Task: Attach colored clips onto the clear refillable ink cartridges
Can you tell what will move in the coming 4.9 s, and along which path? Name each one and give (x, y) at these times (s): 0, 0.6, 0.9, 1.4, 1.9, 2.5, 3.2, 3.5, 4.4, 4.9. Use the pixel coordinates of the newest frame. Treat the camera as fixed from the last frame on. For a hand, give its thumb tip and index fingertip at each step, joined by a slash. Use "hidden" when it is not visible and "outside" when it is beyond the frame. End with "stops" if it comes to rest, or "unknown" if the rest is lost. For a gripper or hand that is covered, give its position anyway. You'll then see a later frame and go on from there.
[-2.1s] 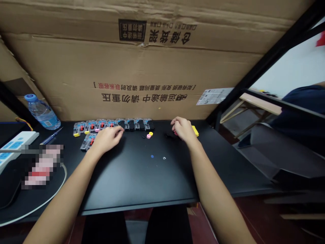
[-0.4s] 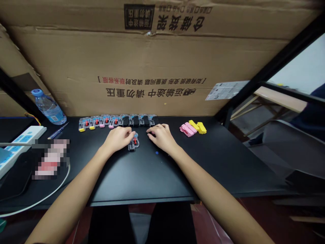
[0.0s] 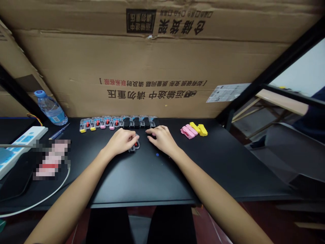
black plastic clip: hidden hidden (165, 144) (154, 141) (144, 129) (143, 129) (140, 131) (140, 130) (144, 135) (151, 135)
left hand: (138, 137)/(132, 144) (141, 133)/(141, 138) (137, 130)/(136, 135) (137, 129)/(137, 135) (139, 130)/(139, 135) (139, 129)/(140, 134) (137, 133)/(137, 134) (135, 131)/(135, 132) (140, 133)/(142, 133) (138, 138)/(141, 139)
right hand: (149, 136)/(146, 133) (144, 136)/(140, 125) (157, 137)/(165, 138) (148, 144)/(151, 139) (145, 130)/(142, 126) (144, 130)/(142, 129) (140, 135)/(139, 128) (144, 132)/(142, 126) (141, 140)/(141, 134) (150, 129)/(155, 132)

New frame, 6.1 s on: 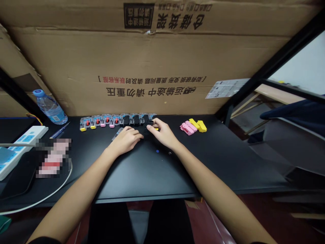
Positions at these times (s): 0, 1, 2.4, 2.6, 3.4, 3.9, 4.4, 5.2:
clear ink cartridge with red valve: (116, 136) hidden (122, 136) (124, 133) (133, 124) (134, 129) stops
black plastic clip: (146, 132) (144, 128) (145, 125) (145, 127) (145, 125) (143, 129) (147, 128) (146, 130)
left hand: (139, 138)/(143, 139) (141, 131)/(142, 132) (124, 125)/(119, 127) (128, 136)/(123, 128) (137, 126)/(134, 114) (137, 125)/(137, 117) (139, 124)/(139, 117) (139, 124)/(140, 119)
right hand: (147, 126)/(150, 127) (143, 131)/(145, 130) (145, 130)/(144, 119) (144, 131)/(143, 120) (148, 125)/(143, 120) (144, 129)/(139, 120) (144, 133)/(140, 122) (143, 132)/(142, 125)

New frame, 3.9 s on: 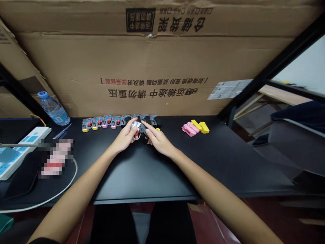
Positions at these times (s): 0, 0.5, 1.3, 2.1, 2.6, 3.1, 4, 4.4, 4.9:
right hand: (146, 130)/(141, 121) (146, 134)/(141, 122) stops

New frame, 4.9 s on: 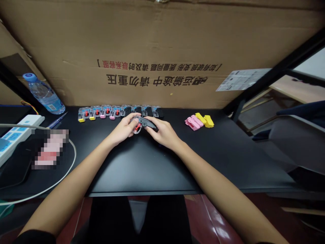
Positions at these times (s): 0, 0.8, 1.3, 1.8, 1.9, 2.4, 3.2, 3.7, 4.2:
clear ink cartridge with red valve: (137, 125) (137, 126) (141, 117) (138, 113) (139, 113) (142, 116) stops
right hand: (145, 127)/(142, 118) (146, 130)/(140, 116) (147, 120)/(145, 124) (145, 121)/(148, 118) (143, 124)/(148, 121) (145, 127)/(149, 124) (145, 127)/(150, 119) (145, 127)/(150, 122) (146, 127)/(148, 127)

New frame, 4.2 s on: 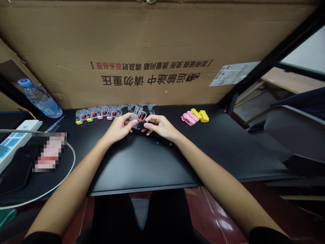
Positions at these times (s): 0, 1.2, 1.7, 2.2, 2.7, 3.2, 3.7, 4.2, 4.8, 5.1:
clear ink cartridge with red valve: (139, 116) (141, 115) (138, 113) (139, 114) (140, 115) (140, 114) (137, 118) (131, 122) (134, 120) (134, 119)
black plastic clip: (142, 125) (143, 125) (145, 120) (144, 124) (143, 125) (144, 124) (147, 122) (141, 117) (145, 118) (144, 118)
left hand: (138, 121)/(138, 119) (142, 121)/(140, 121) (139, 117)/(138, 115) (139, 119)/(138, 116) (139, 121)/(139, 117) (141, 121)/(141, 119) (133, 112)/(137, 116) (134, 115)/(131, 111) (139, 114)/(135, 122) (139, 112)/(134, 121)
right hand: (142, 125)/(144, 125) (144, 123)/(149, 124) (144, 126)/(148, 123) (142, 124)/(146, 123) (143, 125)/(148, 124) (143, 123)/(149, 124) (143, 125)/(144, 124) (144, 125)/(140, 119) (144, 122)/(141, 112) (144, 122)/(141, 113)

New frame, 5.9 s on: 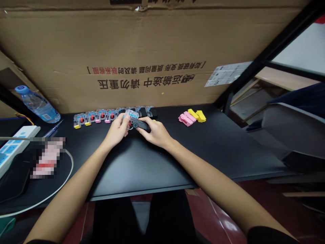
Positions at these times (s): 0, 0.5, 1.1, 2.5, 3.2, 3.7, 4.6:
black plastic clip: (141, 125) (142, 123) (135, 123) (140, 124) (143, 117) (140, 119) (139, 121)
left hand: (133, 115)/(131, 120) (133, 115)/(130, 121) (127, 111)/(125, 118) (134, 123)/(131, 109) (132, 120)/(131, 107) (134, 120)/(132, 106) (136, 124)/(134, 109)
right hand: (138, 129)/(137, 122) (143, 126)/(139, 120) (137, 132)/(136, 119) (140, 122)/(143, 120) (144, 117)/(146, 115) (141, 120)/(142, 118) (140, 119)/(138, 115)

